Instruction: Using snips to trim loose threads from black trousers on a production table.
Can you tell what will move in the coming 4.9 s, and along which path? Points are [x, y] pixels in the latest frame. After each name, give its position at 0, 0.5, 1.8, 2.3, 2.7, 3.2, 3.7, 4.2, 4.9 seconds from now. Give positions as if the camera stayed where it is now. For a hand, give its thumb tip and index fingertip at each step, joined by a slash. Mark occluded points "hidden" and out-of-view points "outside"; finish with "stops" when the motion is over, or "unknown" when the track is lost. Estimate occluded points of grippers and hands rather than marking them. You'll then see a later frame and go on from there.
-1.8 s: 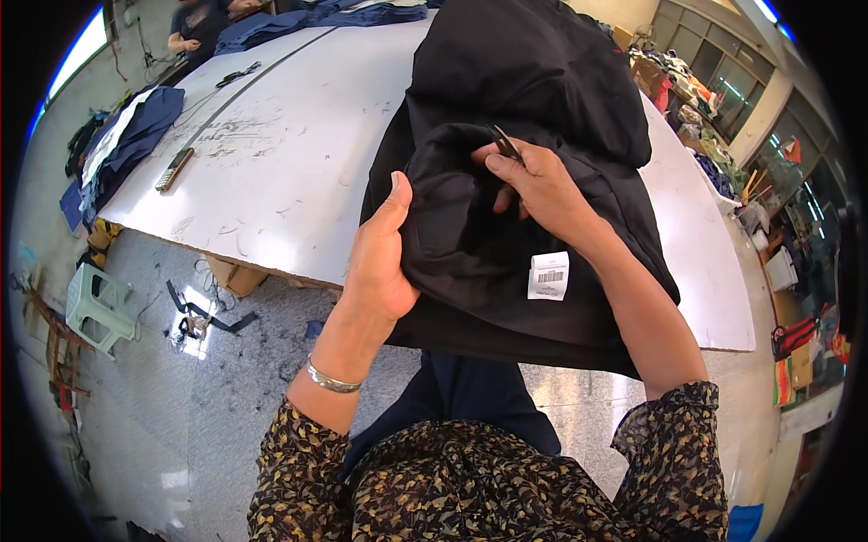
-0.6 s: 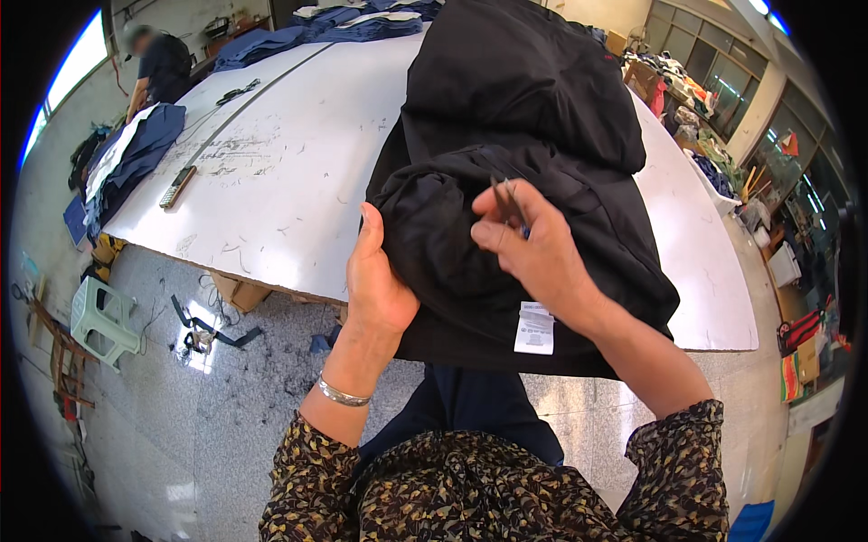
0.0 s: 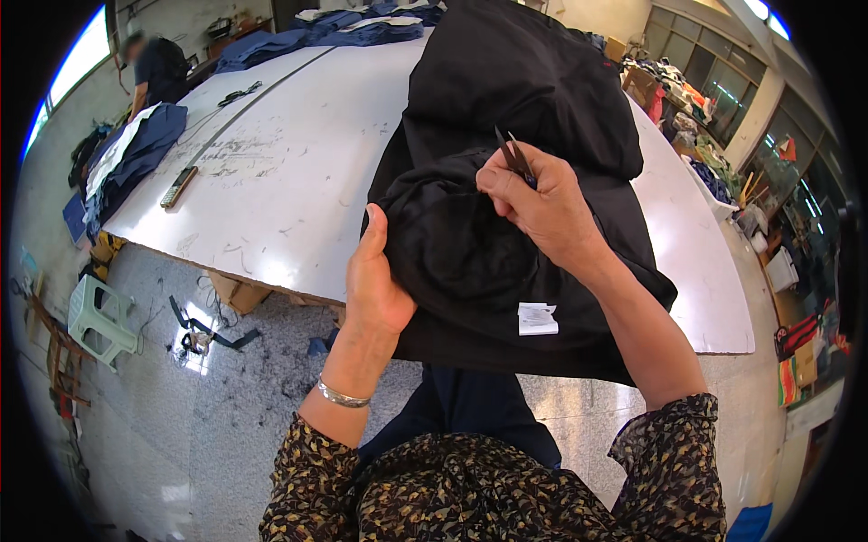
black thread snips: [517, 159] [545, 121] [499, 168] [500, 174] [475, 185] [507, 157] [497, 181] [530, 176] [547, 310]
black trousers: [499, 247] [503, 254] [505, 252] [506, 255] [499, 259] [503, 246] [504, 249] [505, 244] [484, 267]
left hand: [373, 203]/[419, 193] [466, 206]/[461, 172] [278, 281]/[267, 266] [457, 193]/[449, 175] [443, 163]/[432, 164] [270, 188]/[254, 203] [437, 200]/[426, 171] [411, 231]/[405, 216] [359, 272]/[358, 267]
right hand: [483, 173]/[491, 190] [492, 143]/[492, 176] [474, 199]/[470, 181] [474, 196]/[476, 190] [477, 202]/[485, 178] [506, 171]/[509, 154] [479, 205]/[478, 201] [510, 181]/[511, 199] [509, 317]/[522, 304]

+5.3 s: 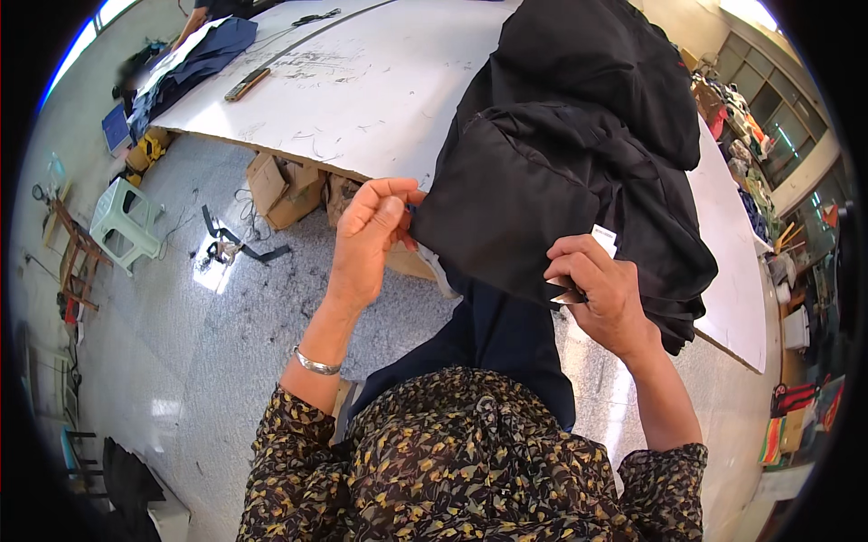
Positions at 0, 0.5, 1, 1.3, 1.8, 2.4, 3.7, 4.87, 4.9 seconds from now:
black thread snips: [567, 290] [595, 276] [437, 229] [410, 241] [656, 235] [596, 316] [573, 300] [593, 297] [590, 293]
black trousers: [556, 201] [544, 196] [538, 172] [537, 179] [569, 190] [589, 202] stops
left hand: [394, 196]/[415, 190] [421, 226]/[417, 236] [391, 233]/[390, 249] [387, 231]/[385, 248] [427, 265]/[443, 282] [534, 310]/[532, 326] [536, 313]/[542, 287] [535, 283]/[533, 275] [538, 284]/[535, 276]
right hand: [556, 284]/[562, 273] [565, 291]/[560, 252] [449, 245]/[446, 216] [435, 244]/[439, 229] [635, 240]/[646, 230] [579, 321]/[593, 302] [569, 313]/[578, 295] [571, 294]/[568, 287] [568, 293]/[564, 287]

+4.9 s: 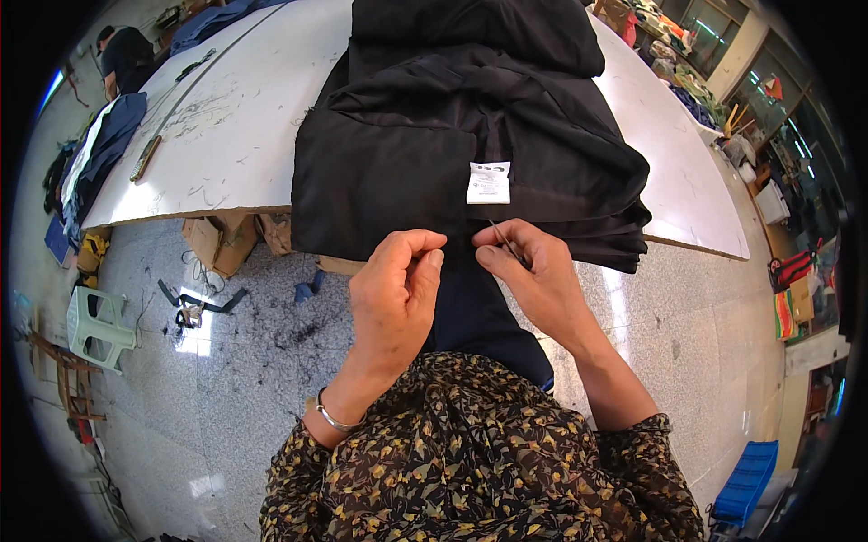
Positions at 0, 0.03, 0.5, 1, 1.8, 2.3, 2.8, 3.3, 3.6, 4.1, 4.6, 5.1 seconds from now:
black thread snips: [510, 245] [506, 241] [488, 239] [478, 246] [458, 260] [481, 266] [485, 281] [496, 279] [473, 285] [461, 296] [527, 135] [489, 32]
left hand: [437, 254]/[432, 246] [441, 253]/[434, 246] [449, 248]/[439, 247] [421, 248]/[430, 252] [440, 264]/[435, 261] [415, 296]/[405, 296] [443, 280]/[448, 293] [454, 293]/[457, 301] [452, 291]/[456, 302] [441, 300]/[444, 314] [364, 258]/[376, 259] [436, 118]/[429, 108]
right hand: [482, 251]/[481, 244] [479, 250]/[477, 244] [466, 243]/[463, 253] [467, 249]/[466, 246] [478, 275]/[482, 257] [487, 281]/[493, 254] [459, 288]/[474, 283] [489, 301]/[493, 260] [485, 300]/[480, 269] [489, 305]/[477, 287] [521, 143]/[528, 142] [497, 45]/[498, 52]

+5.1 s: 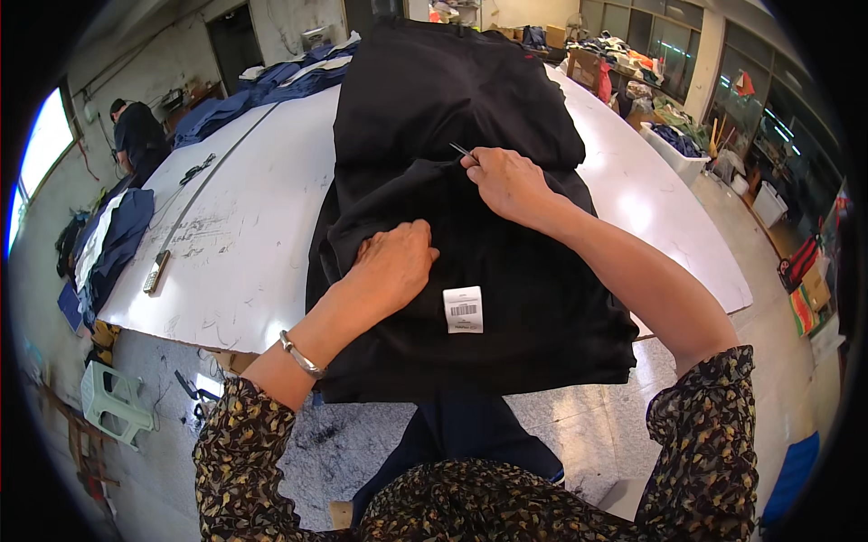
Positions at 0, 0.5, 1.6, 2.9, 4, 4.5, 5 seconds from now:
black thread snips: [464, 152] [485, 156] [513, 151] [485, 185] [480, 174] [491, 168] [482, 166]
black trousers: [461, 257] [453, 236] [467, 245] [473, 244] [467, 242] stops
left hand: [423, 256]/[415, 244] [410, 224]/[394, 177] [463, 180]/[461, 185] [445, 152]/[449, 161] [460, 193]/[447, 193] [440, 157]/[440, 170] [430, 146]/[432, 160]
right hand: [473, 166]/[476, 170] [486, 168]/[484, 155] [497, 152]/[486, 155] [494, 191]/[495, 181] [486, 176]/[486, 178] [491, 176]/[491, 169] [489, 177]/[494, 163]

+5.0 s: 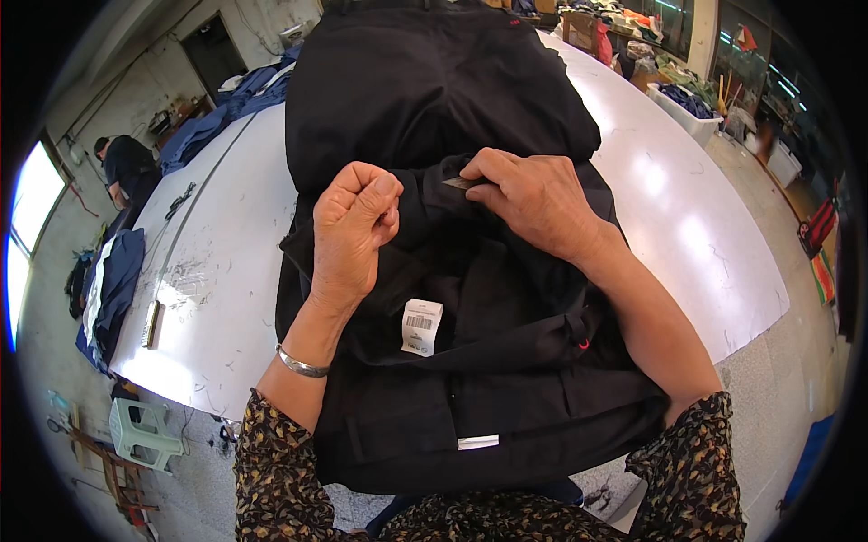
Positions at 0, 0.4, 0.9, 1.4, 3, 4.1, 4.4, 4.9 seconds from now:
black thread snips: [465, 183] [469, 168] [463, 171] [461, 177] [439, 180] [463, 123] [460, 124] [453, 135]
black trousers: [458, 271] [450, 276] [448, 276] [445, 280] [443, 273] [439, 218] [441, 219] [435, 223]
left hand: [384, 174]/[391, 192] [198, 213]/[216, 244] [179, 431]/[162, 421] [394, 196]/[404, 214] [182, 282]/[180, 268] [385, 176]/[376, 154] [412, 145]/[399, 121] [383, 120]/[382, 135]
right hand: [476, 197]/[481, 177] [472, 187]/[482, 164] [465, 187]/[475, 166] [461, 191]/[467, 169] [455, 192]/[463, 172] [450, 128]/[458, 124] [448, 131]/[457, 124] [440, 138]/[450, 129]

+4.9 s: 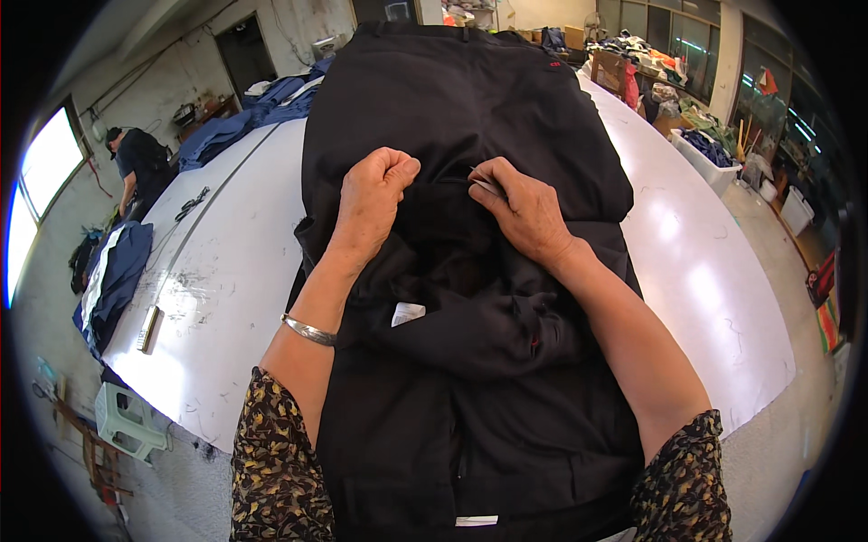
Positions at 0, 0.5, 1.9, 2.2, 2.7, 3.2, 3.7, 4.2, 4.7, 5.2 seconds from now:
black thread snips: [487, 186] [458, 169] [505, 187] [516, 186] [520, 185] [519, 185] [530, 263] [614, 394] [612, 354] [664, 346]
black trousers: [458, 278] [454, 281] [467, 268] [470, 254] [458, 245] [458, 251] [475, 286] [492, 372] [495, 398] [536, 452]
left hand: [415, 160]/[412, 176] [419, 139]/[419, 161] [419, 230]/[429, 204] [425, 204]/[422, 193] [406, 180]/[405, 197] [410, 187]/[408, 195] [462, 320]/[440, 304] [498, 479]/[479, 467] [559, 341]/[509, 347] [462, 532]/[476, 527]
right hand: [474, 188]/[484, 177] [456, 184]/[462, 165] [502, 214]/[508, 214] [510, 210]/[513, 197] [507, 203]/[512, 199] [505, 203]/[506, 203] [521, 280]/[531, 268] [606, 412]/[613, 391] [604, 362]/[602, 344] [638, 365]/[617, 346]

